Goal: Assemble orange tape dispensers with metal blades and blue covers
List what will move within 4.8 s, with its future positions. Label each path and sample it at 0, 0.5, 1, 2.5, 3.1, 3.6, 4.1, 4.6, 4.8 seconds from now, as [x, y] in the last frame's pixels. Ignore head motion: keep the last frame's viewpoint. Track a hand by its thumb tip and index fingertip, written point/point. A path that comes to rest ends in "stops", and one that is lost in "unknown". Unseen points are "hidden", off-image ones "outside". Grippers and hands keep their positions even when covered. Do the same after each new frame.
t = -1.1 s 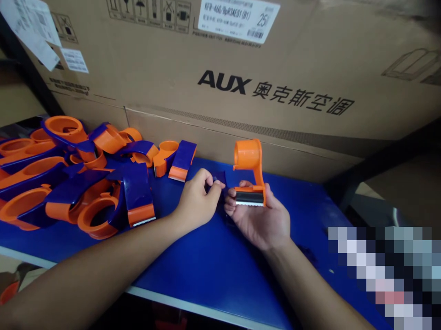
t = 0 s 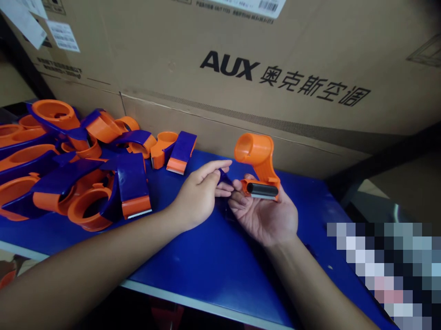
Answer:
orange tape dispenser body with roller and blade: [260, 167] [267, 167] [254, 170] [245, 171] [242, 172] [237, 172] [225, 178] [226, 180] [232, 177]
small dark blue plastic side cover: [224, 178] [225, 178] [235, 184] [232, 199] [240, 205] [237, 199] [238, 205] [239, 208] [244, 202]
left hand: [218, 170]/[232, 163] [223, 168]/[221, 166] [231, 196]/[238, 198] [225, 198]/[247, 188] [230, 201]/[246, 195] [238, 202]/[245, 191] [233, 204]/[245, 195] [234, 203]/[247, 200] [239, 205]/[246, 191]
right hand: [269, 174]/[251, 174] [274, 174]/[255, 173] [264, 176]/[243, 177] [258, 176]/[239, 183] [257, 176]/[240, 185] [263, 169]/[242, 172] [240, 181]/[236, 187] [243, 183]/[238, 189] [252, 178]/[244, 181]

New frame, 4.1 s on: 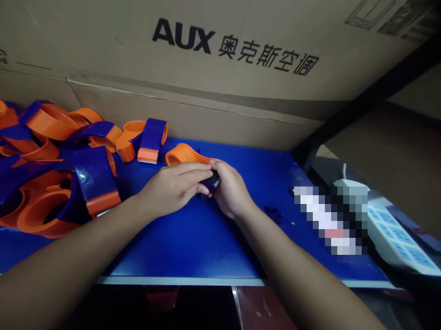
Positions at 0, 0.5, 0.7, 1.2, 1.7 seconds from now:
orange tape dispenser body with roller and blade: [195, 160] [196, 163] [201, 158] [196, 159] [204, 156]
small dark blue plastic side cover: [208, 184] [209, 187] [212, 180] [206, 183] [226, 176]
left hand: [204, 184]/[213, 173] [205, 183]/[215, 177] [209, 184]/[213, 169] [202, 178]/[208, 169] [187, 147]/[181, 123]
right hand: [209, 161]/[207, 168] [211, 162]/[208, 169] [219, 156]/[213, 160] [213, 161]/[207, 169] [228, 151]/[212, 155]

